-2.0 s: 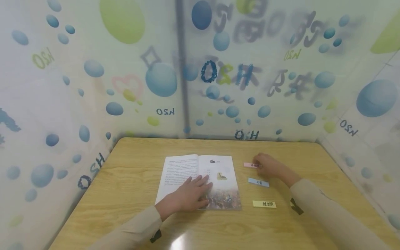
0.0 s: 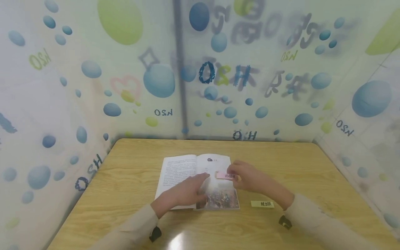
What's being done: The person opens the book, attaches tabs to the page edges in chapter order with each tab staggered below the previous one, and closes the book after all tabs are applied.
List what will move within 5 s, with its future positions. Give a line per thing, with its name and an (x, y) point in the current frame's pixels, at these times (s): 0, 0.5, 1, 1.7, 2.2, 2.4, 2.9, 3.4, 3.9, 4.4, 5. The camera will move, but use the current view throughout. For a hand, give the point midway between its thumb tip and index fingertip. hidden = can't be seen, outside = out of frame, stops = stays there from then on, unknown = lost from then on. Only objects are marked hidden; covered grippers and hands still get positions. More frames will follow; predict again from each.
pink sticky tab with handwriting: (226, 176) (218, 176) (214, 178) (215, 181) (215, 183) (217, 184) (216, 181) (217, 181) stops
pink sticky note pad: (226, 176) (218, 177) (214, 179) (215, 182) stops
right hand: (229, 180) (220, 179) (216, 181) (214, 185) (214, 186) (217, 187) (218, 184) (219, 184) (219, 184) (214, 182) (215, 181)

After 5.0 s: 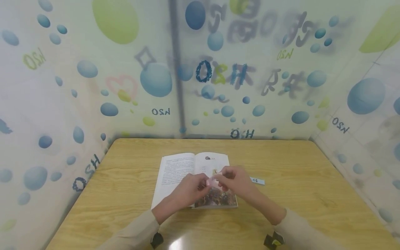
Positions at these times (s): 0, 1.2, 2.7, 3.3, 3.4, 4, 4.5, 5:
pink sticky tab with handwriting: (216, 177) (247, 159) (241, 162) (236, 163) (235, 164) (234, 166) (233, 166) (237, 164)
pink sticky note pad: (213, 183) (228, 203) (221, 219) stops
left hand: (207, 187) (220, 205) (201, 202) (207, 199) stops
right hand: (213, 179) (248, 161) (241, 164) (236, 164) (235, 165) (235, 166) (235, 166) (238, 164)

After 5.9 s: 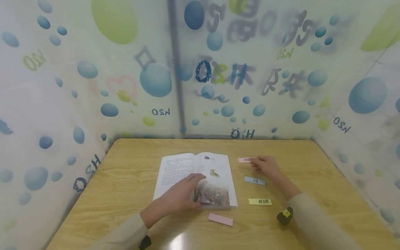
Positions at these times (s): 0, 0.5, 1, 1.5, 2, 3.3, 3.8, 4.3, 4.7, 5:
pink sticky tab with handwriting: (246, 160) (248, 161) (242, 162) (235, 167) (234, 168) (233, 169) (231, 164) stops
left hand: (200, 191) (170, 171) (184, 181) (213, 174) (221, 162) (220, 169) (211, 186) (203, 194) (198, 196) (190, 198)
right hand: (247, 162) (249, 163) (242, 163) (236, 168) (234, 170) (235, 171) (241, 164) (226, 186) (226, 203) (227, 203)

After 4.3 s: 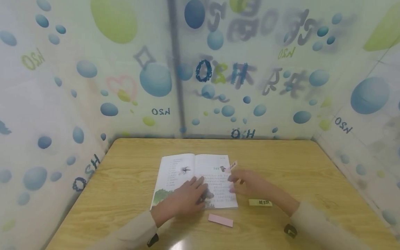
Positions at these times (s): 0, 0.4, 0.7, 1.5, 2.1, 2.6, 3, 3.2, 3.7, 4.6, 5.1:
left hand: (203, 194) (198, 197) (190, 198) (194, 199) (201, 191) (200, 180) (181, 176) (168, 173) (173, 182) (206, 194) (208, 195)
right hand: (226, 186) (226, 203) (227, 203) (225, 199) (222, 186) (228, 174) (235, 177) (234, 182) (222, 200) stops

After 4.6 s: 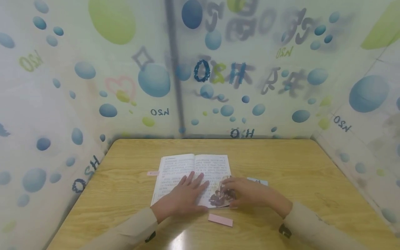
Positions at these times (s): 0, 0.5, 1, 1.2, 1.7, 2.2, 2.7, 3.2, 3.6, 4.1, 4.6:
right hand: (222, 199) (223, 201) (226, 199) (226, 199) (226, 191) (234, 181) (237, 181) (231, 189) (224, 197) (220, 200) (221, 201)

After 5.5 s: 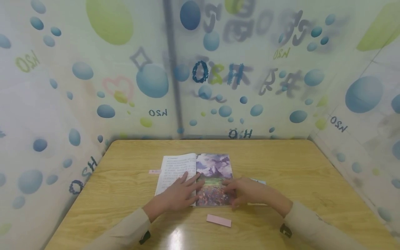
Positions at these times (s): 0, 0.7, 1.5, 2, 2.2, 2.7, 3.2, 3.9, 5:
right hand: (223, 200) (223, 200) (221, 186) (222, 181) (228, 177) (236, 179) (234, 183) (224, 197) (223, 200)

